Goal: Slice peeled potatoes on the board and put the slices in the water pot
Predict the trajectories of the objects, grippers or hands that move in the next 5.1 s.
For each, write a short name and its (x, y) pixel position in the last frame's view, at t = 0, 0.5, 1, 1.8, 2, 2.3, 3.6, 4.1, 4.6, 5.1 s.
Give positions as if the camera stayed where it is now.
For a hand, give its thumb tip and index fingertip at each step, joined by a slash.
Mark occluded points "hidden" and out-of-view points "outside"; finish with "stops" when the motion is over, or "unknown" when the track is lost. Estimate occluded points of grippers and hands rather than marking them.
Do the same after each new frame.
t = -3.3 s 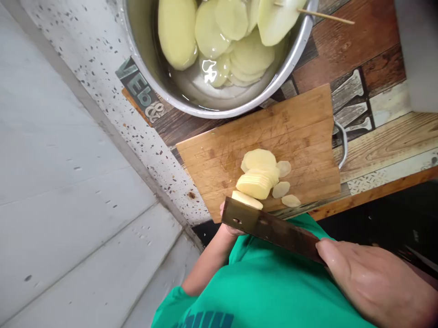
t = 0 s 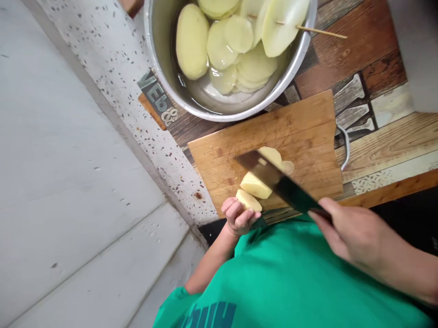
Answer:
dark cleaver: (277, 182) (328, 156) (329, 157) (328, 158) (328, 159) (329, 159) (326, 161) (326, 161) (326, 160) (327, 156)
potato end piece: (248, 201) (244, 207) (246, 206) (184, 245) (180, 247) (224, 201) hidden hidden hidden (235, 188)
left hand: (255, 214)/(250, 213) (246, 224)/(238, 222) (247, 223)/(233, 211) (156, 283)/(192, 258) (151, 304)/(169, 264) (216, 217)/(213, 202) (251, 199)/(250, 182) (252, 198)/(249, 181) (253, 196)/(249, 180) (249, 213)/(253, 212)
right hand: (310, 214)/(314, 219) (346, 197)/(354, 199) (345, 195)/(356, 198) (340, 190)/(344, 186) unknown

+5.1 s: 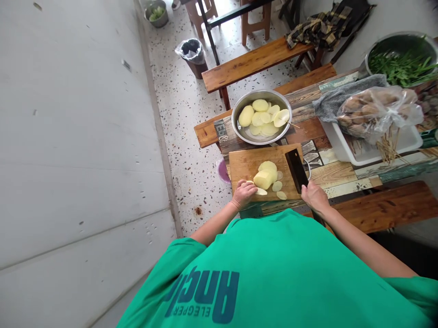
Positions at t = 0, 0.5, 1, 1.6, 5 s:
potato end piece: (250, 183) (250, 183) (250, 183) (246, 182) (178, 153)
thin potato slice: (261, 191) (203, 141) (143, 116) (251, 131) (251, 131)
left hand: (255, 191)/(257, 192) (197, 150)/(195, 150) (135, 131)/(135, 133) (252, 181)/(239, 166) (175, 152)/(170, 152)

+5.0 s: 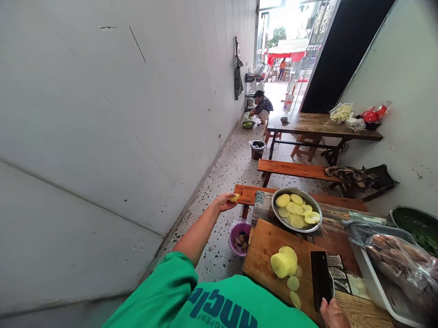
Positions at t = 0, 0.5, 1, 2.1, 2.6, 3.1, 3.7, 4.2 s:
potato end piece: (234, 197) (232, 233) (242, 237) hidden hidden hidden hidden hidden
thin potato slice: hidden hidden hidden (278, 271) (279, 275) (279, 269) (271, 259) (273, 256)
left hand: (236, 195)/(233, 194) (236, 231)/(232, 231) unknown

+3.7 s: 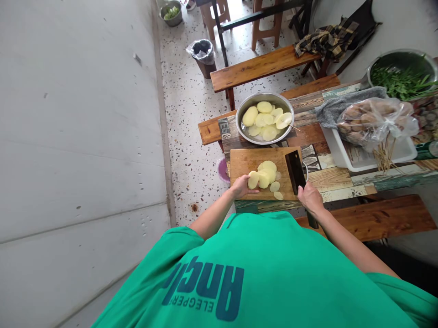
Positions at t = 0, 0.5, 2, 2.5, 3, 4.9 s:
dark cleaver: (295, 172) (296, 173) hidden (295, 172) (296, 172) (278, 108)
pile of potato slices: (267, 174) (267, 174) (267, 174) (267, 174) (267, 174) (264, 128)
thin potato slice: (253, 180) (254, 177) (231, 182) (215, 178) (223, 169) hidden
left hand: (252, 176)/(259, 178) (249, 173)/(253, 172) (238, 181)/(234, 186) (216, 180)/(218, 179) unknown

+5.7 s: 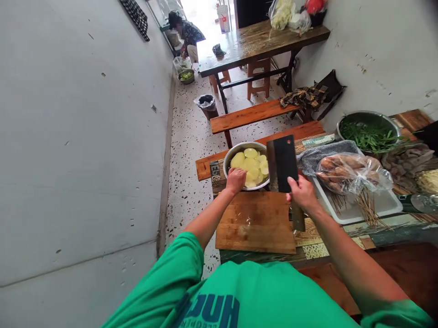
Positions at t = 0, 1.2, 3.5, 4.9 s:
dark cleaver: (283, 164) (284, 227) (282, 224) (259, 228)
whole peeled potato: (237, 160) (237, 160) hidden (247, 224)
left hand: (246, 176)/(249, 177) (243, 213)/(243, 214) unknown
right hand: (287, 178)/(285, 182) (293, 241)/(293, 243) (290, 241)/(290, 241) (287, 245)/(275, 236)

